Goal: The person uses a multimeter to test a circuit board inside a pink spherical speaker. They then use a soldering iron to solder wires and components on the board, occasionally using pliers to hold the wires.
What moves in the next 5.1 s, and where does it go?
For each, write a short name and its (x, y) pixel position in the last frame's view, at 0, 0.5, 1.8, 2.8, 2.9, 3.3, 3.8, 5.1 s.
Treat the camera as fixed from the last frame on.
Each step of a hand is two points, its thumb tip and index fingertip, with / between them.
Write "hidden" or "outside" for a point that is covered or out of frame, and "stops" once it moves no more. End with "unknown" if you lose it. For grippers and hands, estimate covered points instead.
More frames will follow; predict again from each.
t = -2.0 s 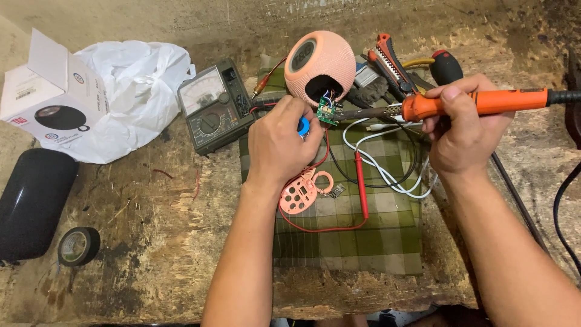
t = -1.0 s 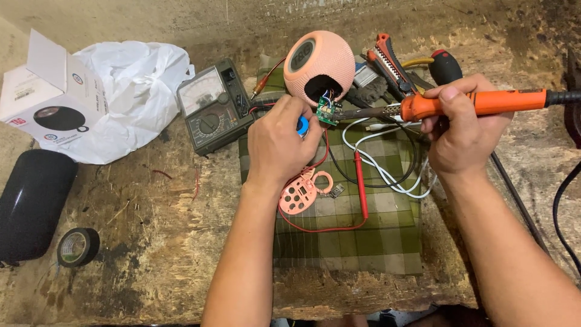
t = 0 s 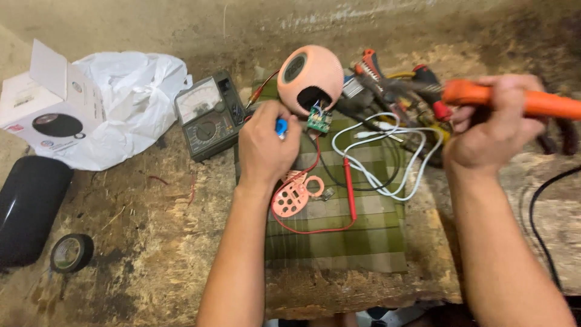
orange soldering iron: (486, 95) (476, 69) (427, 117) (413, 125) (413, 125) (412, 126) (410, 128) (515, 103)
blue solder wire spool: (281, 127) (288, 129) (303, 138) (306, 140) (305, 140) (306, 140) (306, 140) (292, 133)
left hand: (291, 118)/(285, 124) (302, 120)/(299, 125) (310, 128)/(304, 134) (312, 128)/(304, 133) (312, 128)/(304, 134) (311, 127)/(305, 132) (312, 128)/(304, 133) (302, 120)/(305, 119)
right hand: (508, 83)/(492, 90) (483, 67)/(484, 57) (431, 100)/(425, 109) (412, 109)/(405, 117) (411, 109)/(405, 117) (412, 111)/(406, 119) (410, 113)/(402, 118) (539, 88)/(519, 97)

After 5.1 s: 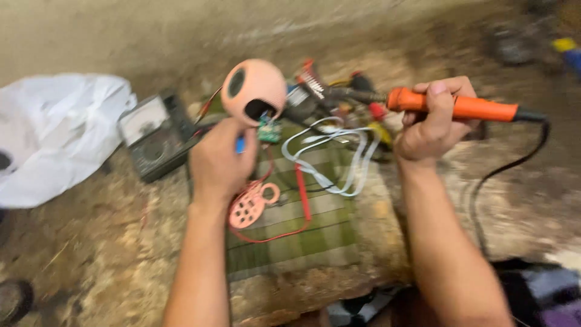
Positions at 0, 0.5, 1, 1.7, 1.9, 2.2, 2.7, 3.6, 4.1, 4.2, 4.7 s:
orange soldering iron: (425, 102) outside (580, 21) hidden hidden hidden hidden hidden hidden hidden hidden
blue solder wire spool: (240, 144) hidden hidden (211, 159) stops
small green circuit board: (269, 132) (269, 132) (269, 132) (268, 129) (275, 128) (274, 126) (270, 124) stops
orange and black utility knife: (313, 84) (313, 84) (313, 84) (386, 46) (359, 72) (324, 94) (319, 111) (317, 115) (319, 111) (319, 113) (322, 107)
left hand: (248, 130)/(251, 129) (219, 141)/(205, 138) (218, 121)/(222, 131) (257, 133)/(263, 128) (266, 136)/(269, 129) (265, 136)/(266, 125) (263, 136)/(266, 125) stops
right hand: (439, 88)/(428, 96) outside outside/(554, 30) (350, 67)/(377, 48) (339, 69)/(351, 76) (290, 112)/(318, 93) (274, 131)/(282, 97) (275, 120)/(280, 104) (275, 125)/(279, 110) (275, 127)/(279, 111) (282, 120)/(280, 114)

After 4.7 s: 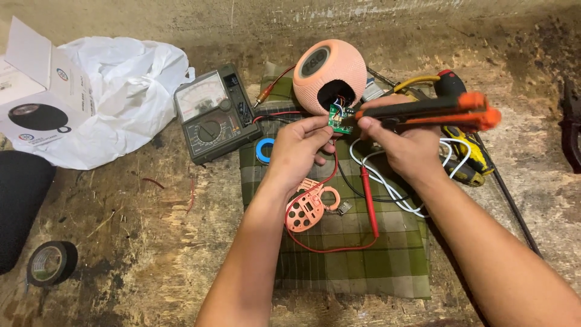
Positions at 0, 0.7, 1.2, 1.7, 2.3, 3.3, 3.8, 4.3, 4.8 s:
orange and black utility knife: (422, 113) (419, 116) (416, 119) (413, 124) (409, 125) (408, 124) (411, 124) (411, 121) (408, 126)
right hand: (361, 120)/(357, 112) (358, 119)/(362, 104) (358, 123)/(359, 109) (358, 124)/(355, 117) (350, 130)/(352, 113) (344, 131)/(348, 113) (349, 127)/(351, 109) (346, 129)/(348, 113) (342, 130)/(344, 112)

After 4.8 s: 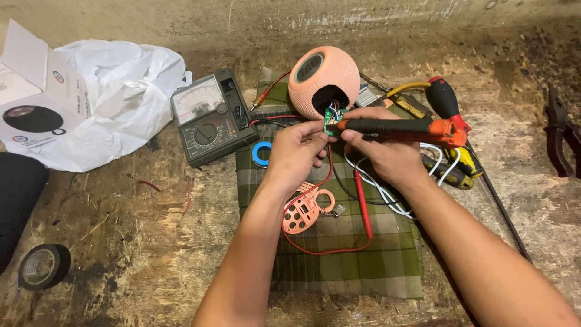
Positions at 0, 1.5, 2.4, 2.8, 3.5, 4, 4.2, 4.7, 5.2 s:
orange soldering iron: hidden hidden hidden hidden outside outside outside (518, 81) (476, 143)
blue solder wire spool: (262, 153) hidden (259, 133) (291, 135) (320, 143) (303, 136) (298, 133) (295, 137) (299, 136)
small green circuit board: (334, 121) (339, 126) (339, 126) (339, 126) (347, 122) (339, 126) stops
orange and black utility knife: (401, 129) (424, 87) (412, 91) stops
left hand: (325, 136)/(327, 123) (287, 121)/(288, 118) (273, 125)/(285, 134) (315, 122)/(313, 128) (352, 137)/(341, 139) (319, 122)/(314, 126) (311, 122)/(310, 125) (308, 130)/(303, 140) (310, 133)/(303, 143)
right hand: (337, 133)/(339, 116) (413, 110)/(431, 91) (402, 98)/(422, 85) (402, 98)/(423, 81) (366, 121)/(363, 120) outside outside (531, 74)/(526, 66) (489, 132)/(485, 132)

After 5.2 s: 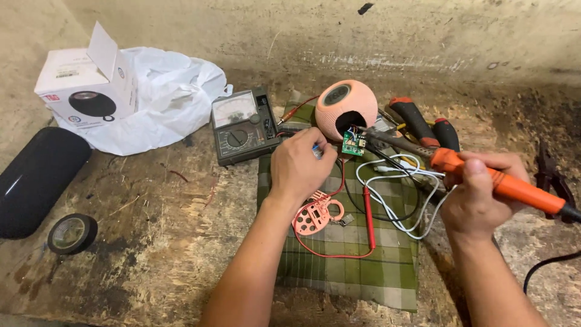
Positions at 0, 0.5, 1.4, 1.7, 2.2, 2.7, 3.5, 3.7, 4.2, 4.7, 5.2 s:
orange soldering iron: (463, 168) (450, 174) (433, 177) stops
right hand: (475, 162)/(472, 163) (453, 163)/(450, 166) (440, 166)/(438, 167) (437, 169)/(434, 167) (434, 169)/(431, 168) (431, 171)/(431, 168) (444, 168)/(441, 168) (440, 167)/(439, 166) stops

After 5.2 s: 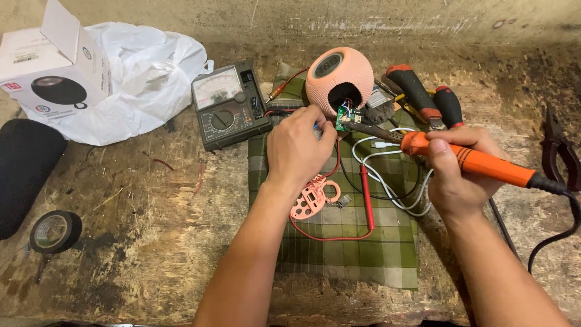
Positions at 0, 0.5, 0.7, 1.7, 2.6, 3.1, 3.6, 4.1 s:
orange soldering iron: (438, 152) (441, 152) (578, 133) outside outside hidden hidden hidden
blue solder wire spool: (317, 129) (317, 129) (313, 130) (299, 134) (290, 134) stops
small green circuit board: (348, 118) (348, 118) (348, 118) (348, 118) (348, 118) (350, 119) (353, 122) (357, 125)
pink spherical speaker: (340, 81) (340, 81) (340, 81) (340, 81) (340, 81) (340, 81) (352, 77) (360, 79)
blue-handled brush: (378, 97) (378, 97) (378, 97) (378, 97) (378, 97) (483, 53) (387, 90) (456, 69)
left hand: (326, 124)/(319, 132) (327, 125)/(319, 132) (310, 104)/(300, 113) (312, 140)/(300, 124) (336, 126)/(336, 124) (348, 133)/(340, 122) (343, 135)/(343, 124) (347, 124)/(348, 122)
right hand: (442, 140)/(438, 139) (445, 140)/(441, 138) outside/(575, 128) outside (396, 90)/(402, 72) (426, 79)/(460, 55) (362, 115)/(377, 94) (424, 92)/(443, 79)

